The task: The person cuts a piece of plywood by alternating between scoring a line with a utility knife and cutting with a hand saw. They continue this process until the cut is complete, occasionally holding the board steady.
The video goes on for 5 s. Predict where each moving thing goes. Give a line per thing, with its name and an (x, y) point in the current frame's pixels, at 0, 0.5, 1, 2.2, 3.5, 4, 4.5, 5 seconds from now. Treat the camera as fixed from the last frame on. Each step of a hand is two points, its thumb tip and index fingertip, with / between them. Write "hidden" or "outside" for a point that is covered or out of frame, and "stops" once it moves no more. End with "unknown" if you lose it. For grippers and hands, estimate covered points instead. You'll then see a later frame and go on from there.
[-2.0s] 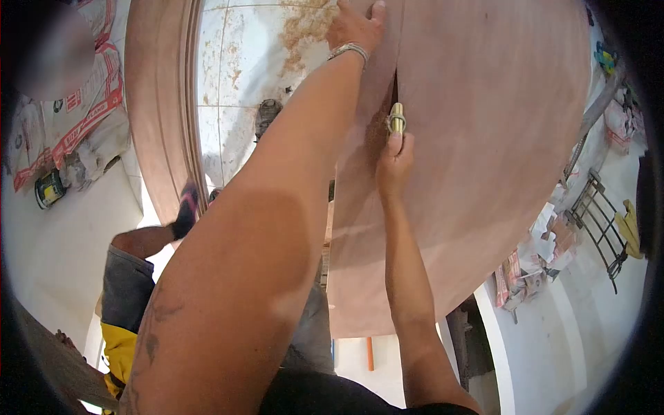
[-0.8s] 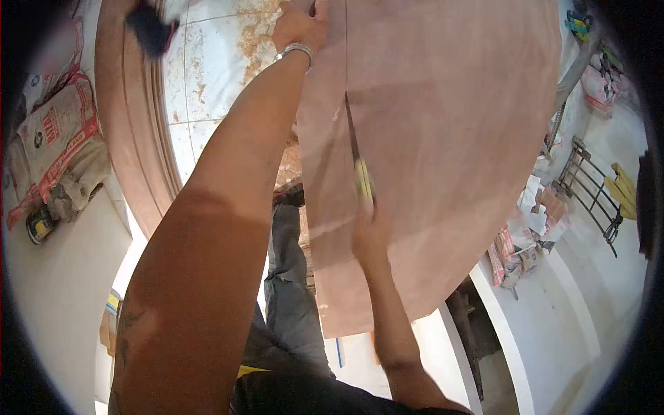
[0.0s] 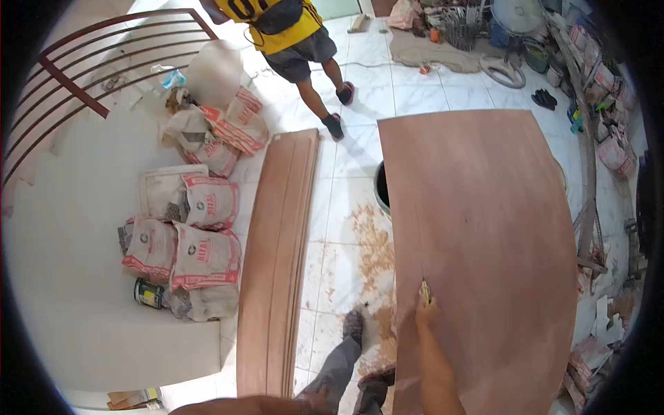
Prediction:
left hand: (334, 392)/(325, 385) (338, 383)/(322, 371) (335, 364)/(320, 353) (340, 386)/(325, 375) (332, 384)/(323, 380) (330, 382)/(322, 379) (332, 384)/(326, 382) (385, 296)/(382, 294)

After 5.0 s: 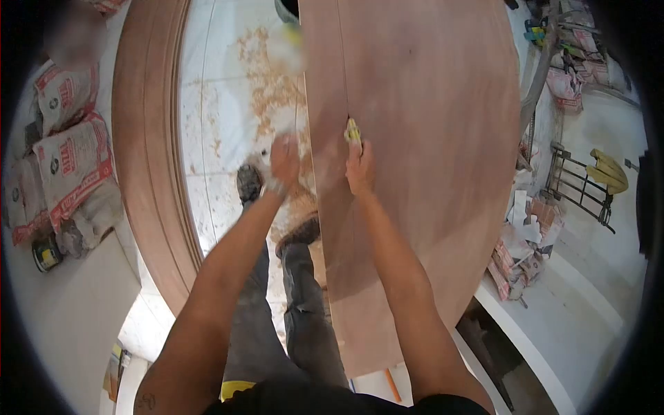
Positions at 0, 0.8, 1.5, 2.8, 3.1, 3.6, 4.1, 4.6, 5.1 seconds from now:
hand saw with yellow handle: (353, 130) (354, 144) (374, 221) (354, 146) (363, 188) (353, 146) (356, 162) (358, 174) (367, 209)
left hand: (293, 141)/(287, 138) (321, 96)/(309, 105) stops
right hand: (355, 143)/(358, 145) (361, 165)/(359, 169) (377, 232)/(376, 226) (357, 168)/(359, 172) (366, 210)/(369, 206) (357, 160)/(355, 168) (364, 189)/(365, 189) (365, 206)/(366, 202) (369, 225)/(369, 223)

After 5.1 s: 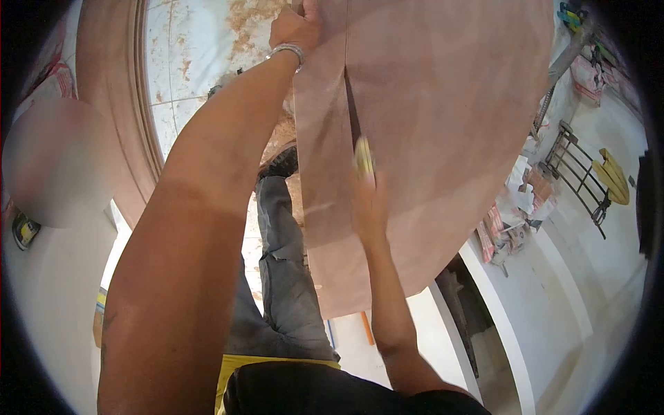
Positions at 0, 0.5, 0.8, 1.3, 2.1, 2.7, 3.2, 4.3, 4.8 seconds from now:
hand saw with yellow handle: (361, 146) (357, 122) (352, 82) (366, 187) (353, 100) (350, 69) (366, 179) (359, 151) (358, 143)
right hand: (363, 168)/(362, 164) (360, 149)/(362, 146) (354, 111)/(356, 112) (369, 200)/(364, 194) (358, 131)/(361, 127) (351, 89)/(352, 94) (369, 192)/(367, 180) (359, 169)/(359, 165) (361, 162)/(361, 159)

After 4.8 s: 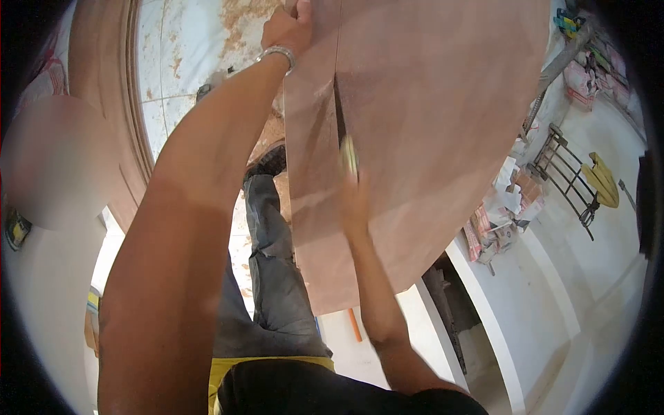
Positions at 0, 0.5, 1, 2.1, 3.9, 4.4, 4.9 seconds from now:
hand saw with yellow handle: (347, 145) (348, 149) (340, 68) (342, 91) hidden (345, 146) (340, 66)
right hand: (349, 165)/(349, 161) (350, 168)/(347, 166) (344, 87)/(343, 98) (343, 106)/(342, 114) unknown

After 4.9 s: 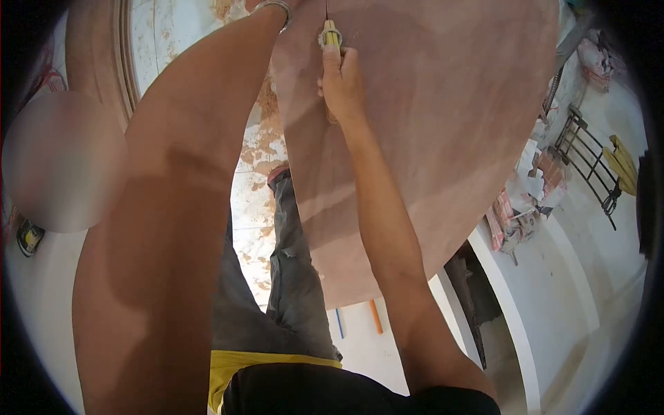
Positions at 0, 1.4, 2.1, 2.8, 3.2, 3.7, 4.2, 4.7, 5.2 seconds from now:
hand saw with yellow handle: (331, 36) (349, 147) (343, 124) (330, 45) (353, 156) (331, 48) (340, 91) (344, 112) (337, 84)
right hand: (332, 47)/(332, 55) (357, 178)/(355, 174) (346, 155)/(343, 147) (333, 57)/(336, 67) (359, 191)/(357, 185) (331, 59)/(329, 70) (348, 119)/(351, 114) (347, 146)/(354, 139) (339, 110)/(341, 114)

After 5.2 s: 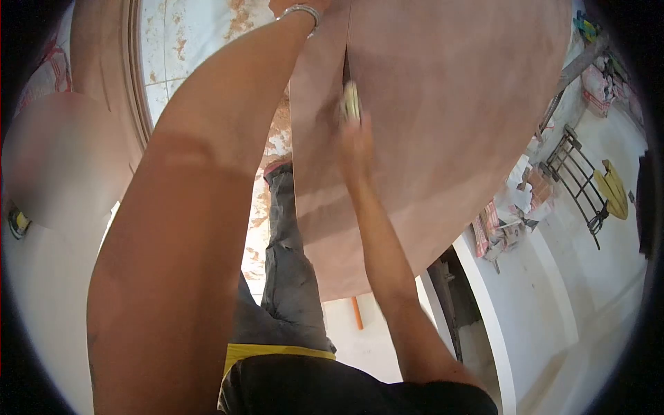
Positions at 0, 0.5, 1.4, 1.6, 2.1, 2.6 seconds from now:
hand saw with yellow handle: (351, 93) (358, 190) (350, 58) (348, 68) (350, 61) (349, 61)
right hand: (350, 119)/(351, 121) (359, 224)/(359, 214) (351, 74)/(350, 83) (349, 85)/(348, 86) (347, 84)/(350, 90) (350, 77)/(348, 85)

